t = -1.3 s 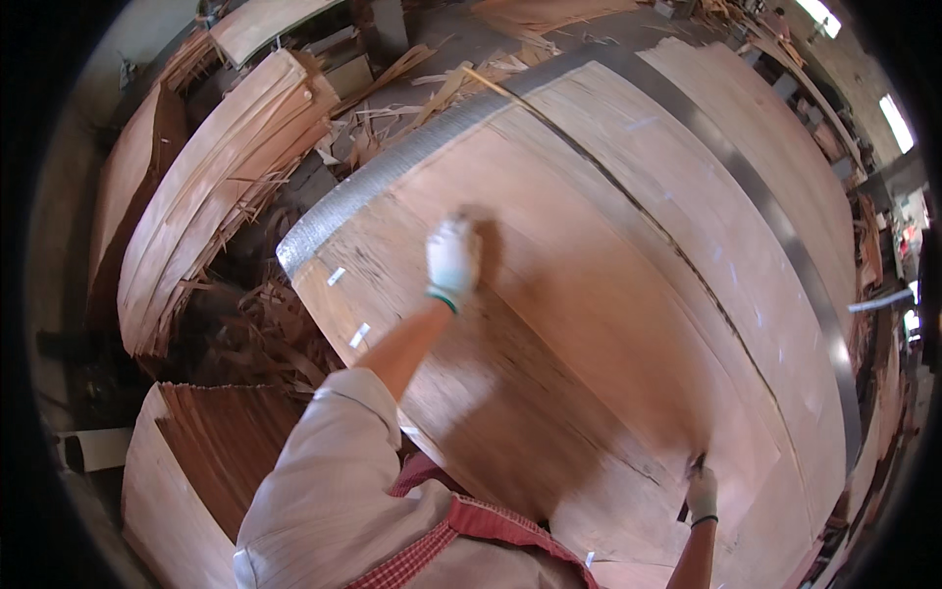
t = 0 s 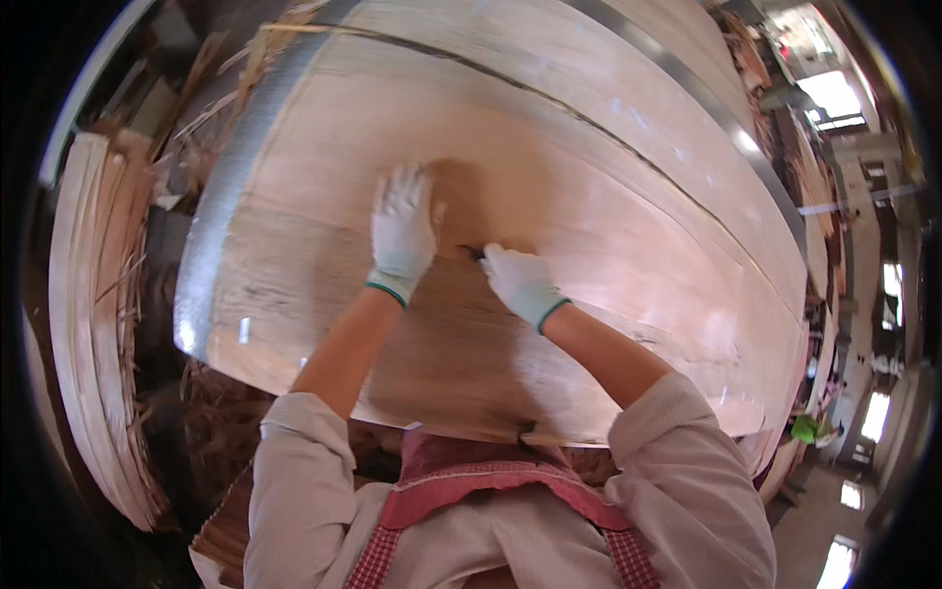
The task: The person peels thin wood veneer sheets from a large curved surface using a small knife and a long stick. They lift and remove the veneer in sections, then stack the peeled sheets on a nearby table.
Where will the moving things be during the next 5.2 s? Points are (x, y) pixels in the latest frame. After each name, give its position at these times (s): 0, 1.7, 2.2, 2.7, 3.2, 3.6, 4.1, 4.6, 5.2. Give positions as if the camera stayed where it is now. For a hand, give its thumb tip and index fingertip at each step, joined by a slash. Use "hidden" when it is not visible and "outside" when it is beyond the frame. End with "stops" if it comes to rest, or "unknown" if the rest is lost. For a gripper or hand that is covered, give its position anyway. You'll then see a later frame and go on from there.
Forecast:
small dark knife: (477, 253) (765, 254) (755, 315) (737, 378) (711, 438) (582, 473) (620, 420) (668, 436) (877, 284)
long narrow veneer offcut: hidden (711, 178) (812, 423) (670, 436) hidden hidden hidden hidden hidden
tapered veneer offcut: hidden (718, 322) (718, 322) (716, 319) (670, 313) (296, 517) hidden hidden hidden
white paper tape strip: (827, 208) (827, 208) (827, 208) (827, 208) (827, 208) (827, 208) (827, 208) (878, 119) (838, 276)
left hand: (437, 200)/(432, 170) (633, 271)/(633, 249) (661, 320)/(665, 310) (673, 304)/(669, 301) (461, 347)/(460, 316) (285, 553)/(277, 550) (366, 429)/(352, 414) (858, 117)/(846, 102) (761, 344)/(748, 331)
right hand: (486, 264)/(497, 262) (759, 261)/(760, 257) (782, 457)/(775, 461) (630, 495)/(627, 496) (725, 429)/(716, 423) (578, 480)/(570, 472) (615, 431)/(609, 426) (669, 421)/(652, 417) (901, 254)/(887, 242)

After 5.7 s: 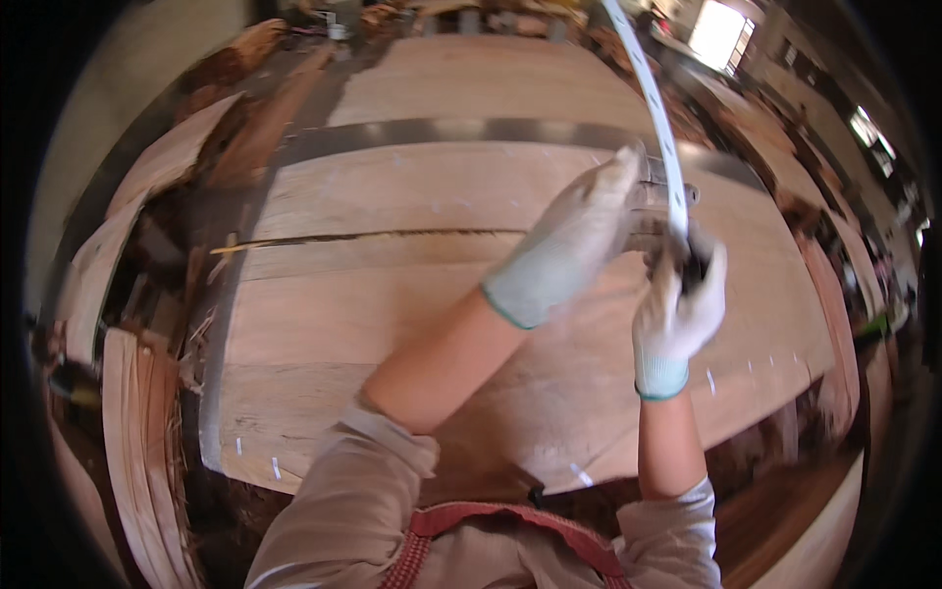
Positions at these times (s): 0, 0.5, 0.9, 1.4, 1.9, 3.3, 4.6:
small dark knife: (692, 268) (790, 298) (638, 365) (643, 360) (653, 342) (307, 383) (503, 367)
white paper tape strip: (670, 184) (767, 244) (621, 344) (633, 343) (626, 325) (297, 379) (490, 382)
left hand: (638, 157)/(670, 172) (760, 275)/(767, 255) (625, 296)/(626, 293) (642, 297)/(645, 286) (638, 311)/(643, 305) (257, 367)/(247, 352) (451, 385)/(457, 358)
right hand: (667, 243)/(670, 234) (805, 247)/(788, 220) (631, 334)/(627, 341) (640, 333)/(640, 338) (643, 343)/(650, 324) (303, 386)/(310, 385) (494, 369)/(503, 368)

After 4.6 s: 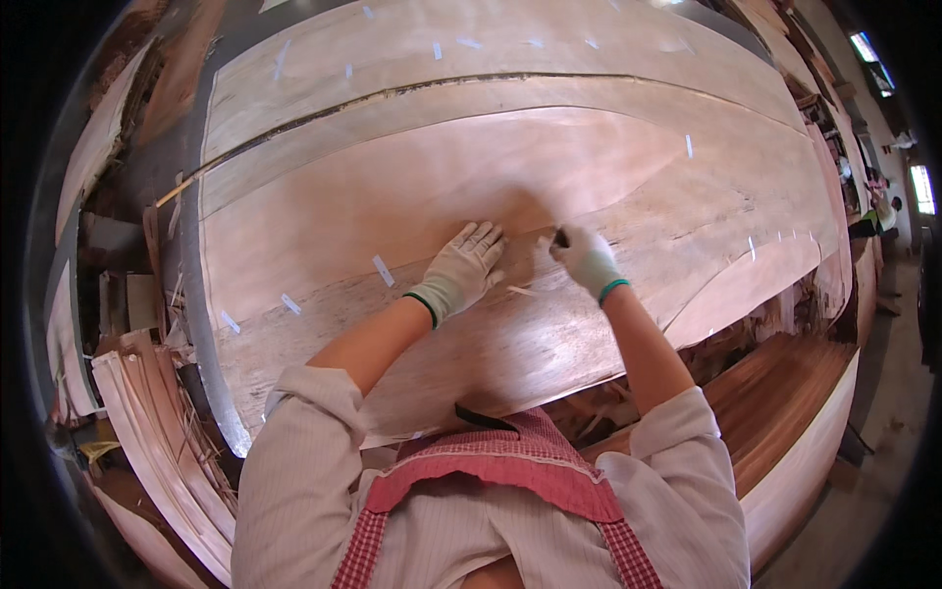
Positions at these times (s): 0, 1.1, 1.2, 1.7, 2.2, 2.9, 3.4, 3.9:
small dark knife: (561, 240) (278, 238) (280, 237) (348, 216) (440, 143) (551, 116) (644, 306) (483, 338)
white paper tape strip: (539, 258) (252, 227) (254, 226) (320, 194) (425, 147) (541, 100) hidden hidden
left hand: (503, 270)/(502, 236) (228, 197)/(223, 196) (231, 193)/(223, 188) (308, 137)/(283, 122) (413, 165)/(411, 135) (504, 138)/(513, 119) (502, 131)/(510, 114) unknown
right hand: (552, 244)/(559, 241) (265, 241)/(271, 248) (265, 240)/(271, 246) (325, 204)/(330, 211) (434, 148)/(447, 147) (554, 121)/(556, 126) (630, 275)/(630, 293) (462, 322)/(464, 324)

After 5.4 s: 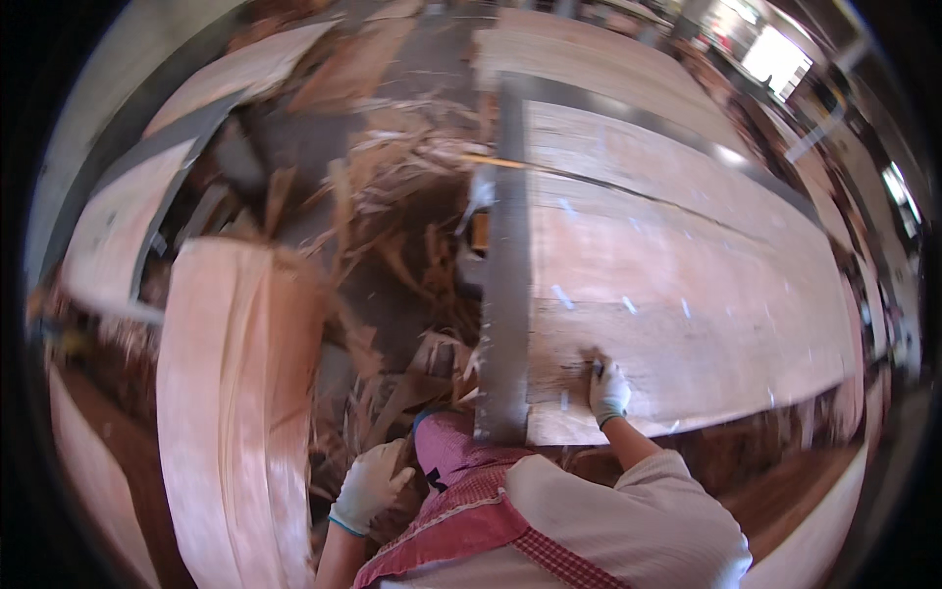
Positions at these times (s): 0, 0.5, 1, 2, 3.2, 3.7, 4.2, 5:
small dark knife: (598, 368) (590, 372) (603, 390) (595, 184) (587, 273) outside outside hidden
long thin stick: (648, 199) (648, 199) (662, 186) (704, 145) (510, 267) outside hidden hidden
large patched veneer sheet: (670, 272) (670, 272) (670, 272) (676, 170) (709, 305) (746, 537) outside outside
left hand: (411, 472)/(401, 444) (423, 314)/(437, 294) (514, 165)/(513, 161) (544, 150)/(555, 138) (515, 278)/(511, 272) (464, 522)/(493, 523) (535, 530)/(547, 538) outside
right hand: (595, 365)/(601, 364) (589, 376)/(599, 374) (596, 381)/(600, 392) (598, 171)/(595, 172) (592, 254)/(588, 271) outside unknown

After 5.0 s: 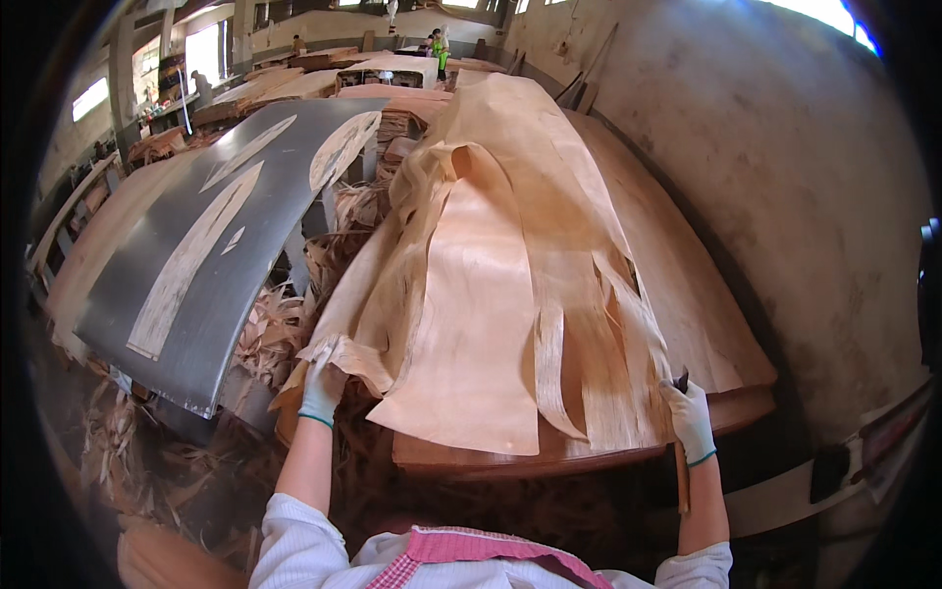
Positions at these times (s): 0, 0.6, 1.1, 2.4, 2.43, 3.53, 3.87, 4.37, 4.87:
small dark knife: (681, 384) (676, 388) (660, 404) (659, 462) (663, 464) (733, 421) (724, 409) (558, 362) (476, 439)
long thin stick: (683, 479) (683, 475) (671, 479) hidden hidden (645, 325) (617, 328) (565, 442) (599, 466)
large patched veneer sheet: (500, 272) (499, 291) (487, 307) (548, 326) (550, 323) (593, 350) (583, 339) (539, 305) (504, 308)
left hand: (326, 349)/(336, 337) (319, 354)/(331, 340) (289, 393)/(302, 378) (512, 396)/(507, 370) (508, 398)/(502, 372) (629, 442)/(631, 446) (593, 507)/(589, 511) (582, 531)/(582, 527) (621, 518)/(624, 517)
right hand: (663, 383)/(663, 393) (659, 385)/(661, 396) (650, 404)/(656, 404) (650, 463)/(656, 468) (656, 465)/(662, 470) (723, 417)/(724, 420) (716, 403)/(714, 405) (571, 368)/(564, 365) (423, 455)/(416, 450)

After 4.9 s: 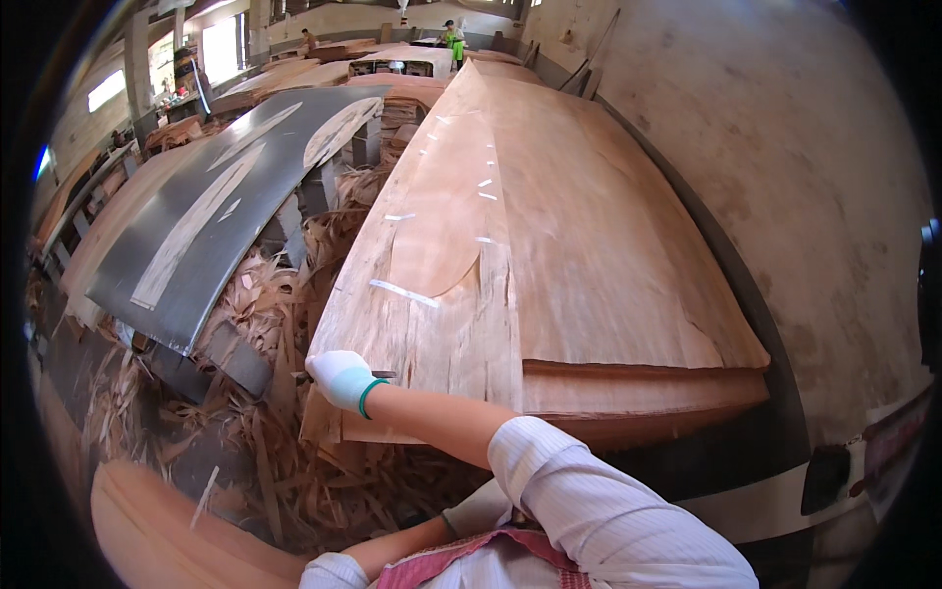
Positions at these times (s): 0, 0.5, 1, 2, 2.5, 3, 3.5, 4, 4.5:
small dark knife: (378, 374) (532, 305) (530, 309) (539, 237) (671, 283) (679, 268) (703, 315) (684, 295) (682, 287)
long thin stick: (503, 422) (539, 455) (559, 452) (554, 439) (669, 453) (700, 396) (718, 431) (698, 389) hidden
large patched veneer sheet: (434, 258) (421, 285) (405, 279) (366, 228) (465, 235) (490, 253) (523, 250) (540, 225) (535, 224)
left hand: (531, 490)/(537, 490) (554, 431)/(559, 447) (304, 451)/(324, 439) (178, 323)/(186, 313) (271, 300)/(275, 280) (327, 397)/(340, 390) (325, 395)/(322, 384) (355, 335)/(353, 330) (368, 324)/(370, 327)
right hand: (323, 379)/(320, 375) (514, 300)/(527, 302) (514, 308)/(516, 315) (507, 240)/(506, 251) (648, 280)/(647, 290) (666, 268)/(665, 275) (690, 316)/(688, 322) (678, 298)/(680, 300) (678, 291)/(682, 293)

